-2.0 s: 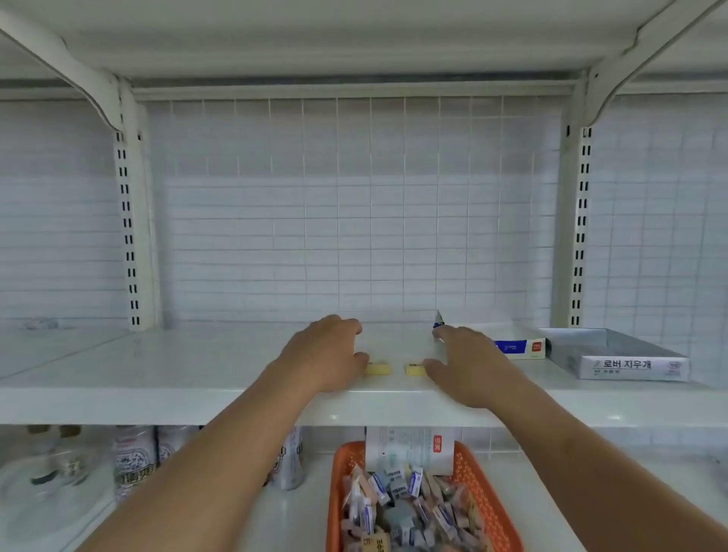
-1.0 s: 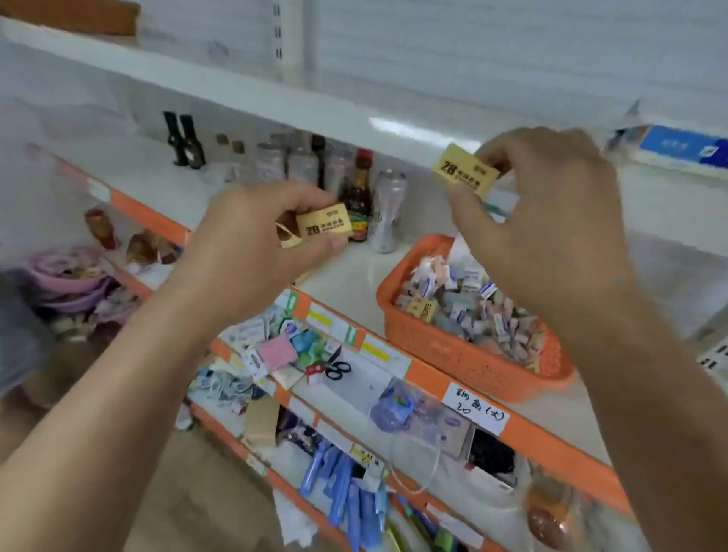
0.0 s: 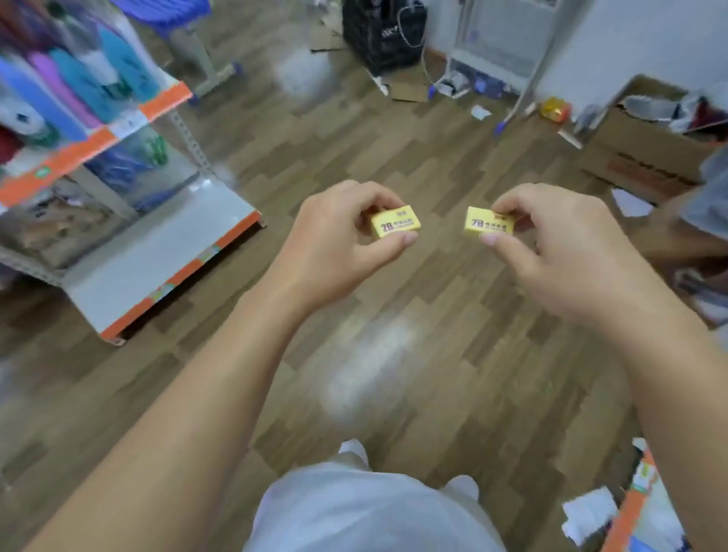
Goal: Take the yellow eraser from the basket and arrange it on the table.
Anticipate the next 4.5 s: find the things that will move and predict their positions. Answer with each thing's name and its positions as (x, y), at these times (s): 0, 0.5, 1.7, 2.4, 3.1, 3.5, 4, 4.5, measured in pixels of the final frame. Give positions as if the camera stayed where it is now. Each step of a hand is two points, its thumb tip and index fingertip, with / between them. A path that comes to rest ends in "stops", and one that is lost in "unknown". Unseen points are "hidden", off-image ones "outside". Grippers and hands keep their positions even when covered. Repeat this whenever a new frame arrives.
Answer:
yellow 2B eraser: (395, 221) (169, 131) outside outside outside outside stops
yellow 2B eraser: (489, 222) (230, 92) outside outside outside outside outside outside
left hand: (413, 236)/(403, 216) (182, 133)/(166, 122) outside outside outside outside outside outside
right hand: (482, 231)/(488, 213) (228, 99)/(229, 88) outside outside outside outside outside outside

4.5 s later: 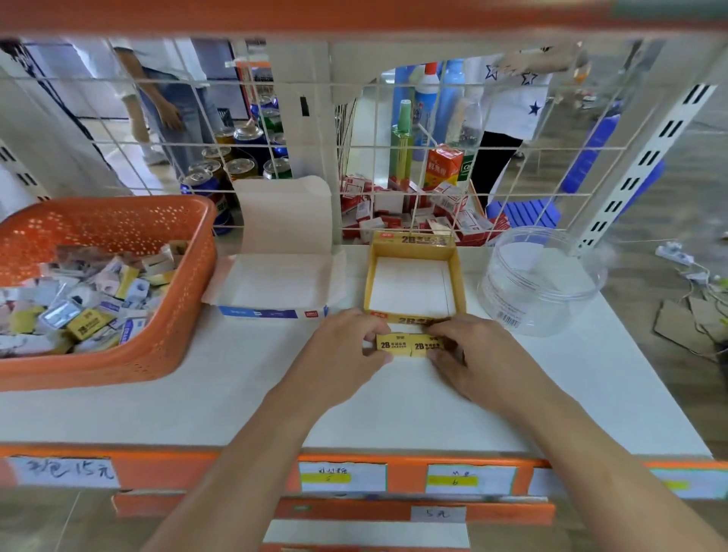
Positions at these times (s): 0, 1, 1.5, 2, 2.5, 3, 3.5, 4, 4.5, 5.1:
yellow 2B eraser: (89, 323) (89, 323) (89, 323) (97, 320) (161, 249) (384, 363) (393, 371) (396, 360) stops
yellow 2B eraser: hidden hidden hidden (132, 274) (217, 243) (424, 368) (434, 371) (431, 363) (431, 358) (430, 357)
left hand: (393, 349)/(392, 329) (192, 300)/(193, 286) (61, 328)/(75, 297) (94, 323)/(69, 315) (180, 255)/(178, 245) (385, 364)/(390, 352) (400, 374)/(398, 348) (407, 364)/(398, 314) (402, 361)/(396, 320) (399, 365)/(393, 314)
right hand: (429, 346)/(418, 329) (276, 301)/(268, 292) (128, 280)/(130, 280) (130, 276)/(127, 262) (228, 249)/(211, 224) (437, 353)/(433, 372) (436, 385)/(435, 362) (428, 367)/(425, 314) (433, 358)/(418, 322) (425, 361)/(425, 324)

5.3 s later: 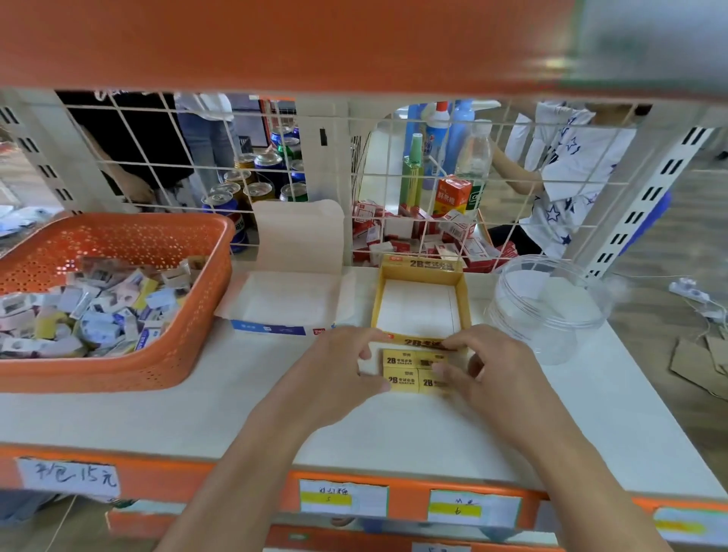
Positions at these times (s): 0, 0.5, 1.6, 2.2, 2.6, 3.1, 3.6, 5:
yellow 2B eraser: (147, 293) (147, 293) (139, 286) (185, 266) (319, 332) (401, 409) (400, 408) (401, 398)
yellow 2B eraser: hidden hidden hidden (255, 271) (374, 326) (453, 413) (450, 414) (437, 401)
left hand: (396, 373)/(393, 323) (202, 310)/(201, 272) (129, 292)/(140, 275) (193, 283)/(196, 242) (319, 349)/(338, 311) (409, 422)/(409, 399) (406, 416)/(394, 393) (400, 366)/(385, 337)
right hand: (431, 367)/(435, 347) (276, 314)/(267, 299) (177, 296)/(170, 296) (264, 252)/(239, 248) (369, 332)/(372, 296) (448, 422)/(442, 414) (452, 430)/(452, 408) (456, 366)/(454, 333)

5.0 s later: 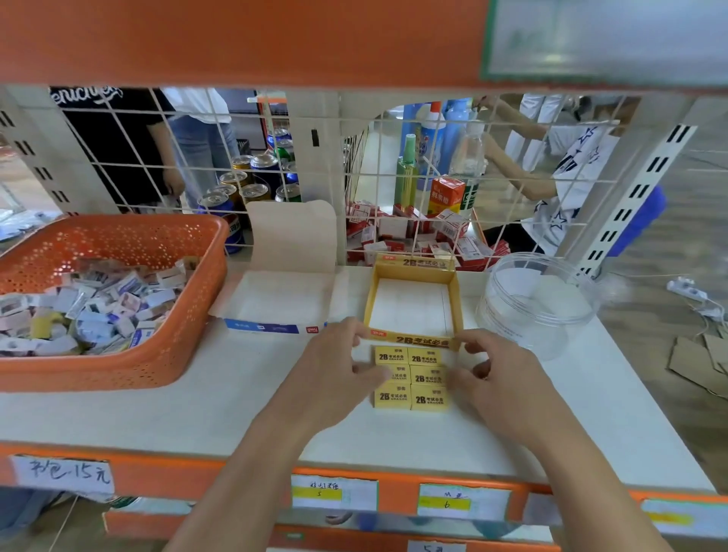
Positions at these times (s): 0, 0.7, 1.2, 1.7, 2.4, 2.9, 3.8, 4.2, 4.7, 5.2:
yellow 2B eraser: hidden hidden hidden hidden (125, 339) (118, 278) (383, 398) (392, 427) (391, 428) (393, 421)
yellow 2B eraser: hidden hidden hidden hidden hidden (69, 263) (426, 393) (433, 435) (441, 438) (435, 446)
left hand: (391, 363)/(376, 334) (390, 351)/(377, 315) (249, 304)/(249, 267) (117, 340)/(114, 342) (131, 344)/(138, 333) (113, 252)/(121, 272) (390, 413)/(379, 384) (399, 450)/(388, 413) (395, 448)/(384, 413) (401, 432)/(387, 409)
right hand: (446, 363)/(444, 331) (447, 346)/(440, 342) (287, 310)/(282, 277) (122, 294)/(131, 294) (132, 320)/(129, 308) (167, 262)/(140, 242) (431, 395)/(432, 383) (445, 451)/(431, 430) (419, 466)/(420, 420) (421, 416)/(457, 417)

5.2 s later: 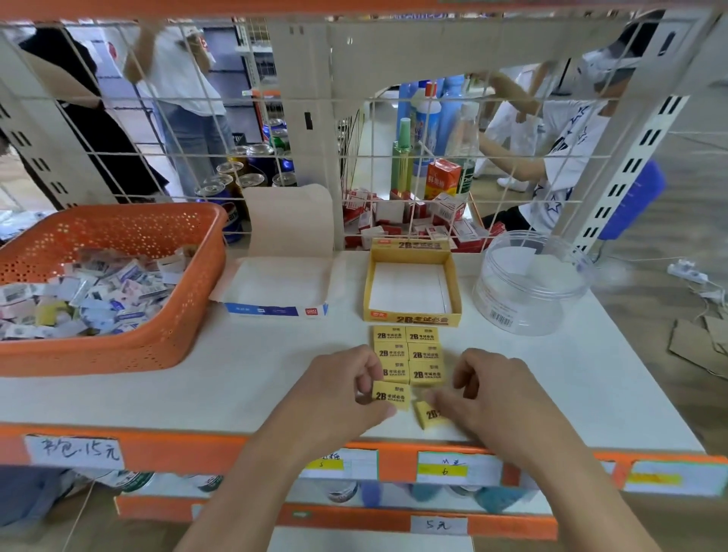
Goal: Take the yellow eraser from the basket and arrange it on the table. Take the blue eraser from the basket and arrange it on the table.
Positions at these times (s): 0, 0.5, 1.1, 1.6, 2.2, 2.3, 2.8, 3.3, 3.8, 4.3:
yellow 2B eraser: (431, 413) (431, 392) (429, 388) (428, 389) hidden hidden hidden hidden (419, 387) (419, 387)
blue and white eraser: hidden hidden hidden hidden hidden hidden hidden (110, 272) (243, 322) (249, 344)
blue and white eraser: hidden hidden hidden hidden hidden hidden hidden (125, 244) (298, 294) (289, 342)
left hand: (399, 405)/(385, 382) (400, 400)/(387, 379) (402, 394)/(384, 364) (408, 394)/(389, 354) (293, 321)/(284, 297) (234, 305)/(226, 282) (124, 319)/(126, 305) (110, 276)/(118, 264) (243, 327)/(241, 322) (250, 338)/(264, 331)
right hand: (418, 388)/(454, 388) (421, 399)/(439, 381) (417, 400)/(439, 378) (416, 399)/(429, 367) (317, 325)/(317, 288) (266, 310)/(263, 273) (150, 270)/(138, 274) (119, 240)/(128, 240) (310, 288)/(289, 267) (302, 341)/(297, 343)

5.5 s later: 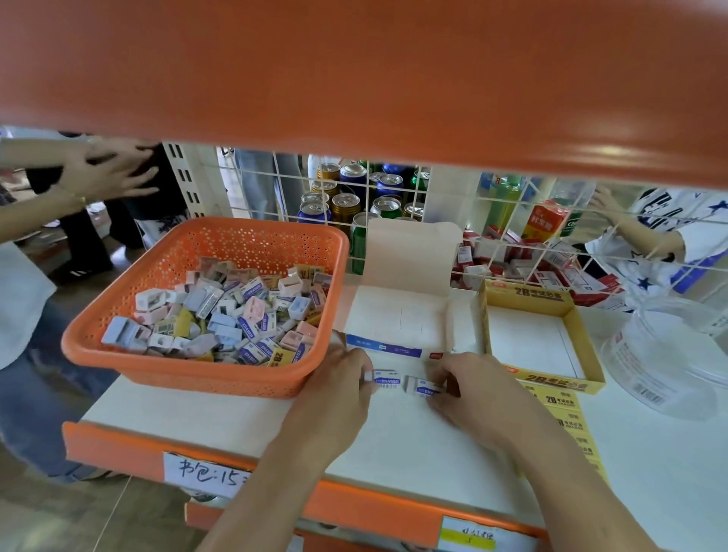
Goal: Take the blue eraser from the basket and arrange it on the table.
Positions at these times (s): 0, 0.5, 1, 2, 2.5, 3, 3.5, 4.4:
blue and white eraser: (386, 378) (377, 376) (375, 372) (384, 362) (384, 364) (384, 366) hidden hidden
blue and white eraser: (423, 387) (412, 381) (412, 379) (414, 367) (414, 369) (414, 370) (404, 374) hidden
left hand: (380, 371)/(373, 371) (365, 368)/(363, 371) (357, 367)/(364, 370) (369, 357)/(376, 342) (372, 358)/(377, 345) (370, 359)/(377, 344) (381, 331)/(401, 292) (249, 343)/(244, 338)
right hand: (437, 386)/(434, 389) (421, 379)/(416, 376) (421, 375)/(413, 367) (421, 365)/(415, 357) (426, 367)/(414, 355) (426, 365)/(414, 357) (400, 300)/(398, 278) (294, 341)/(289, 342)

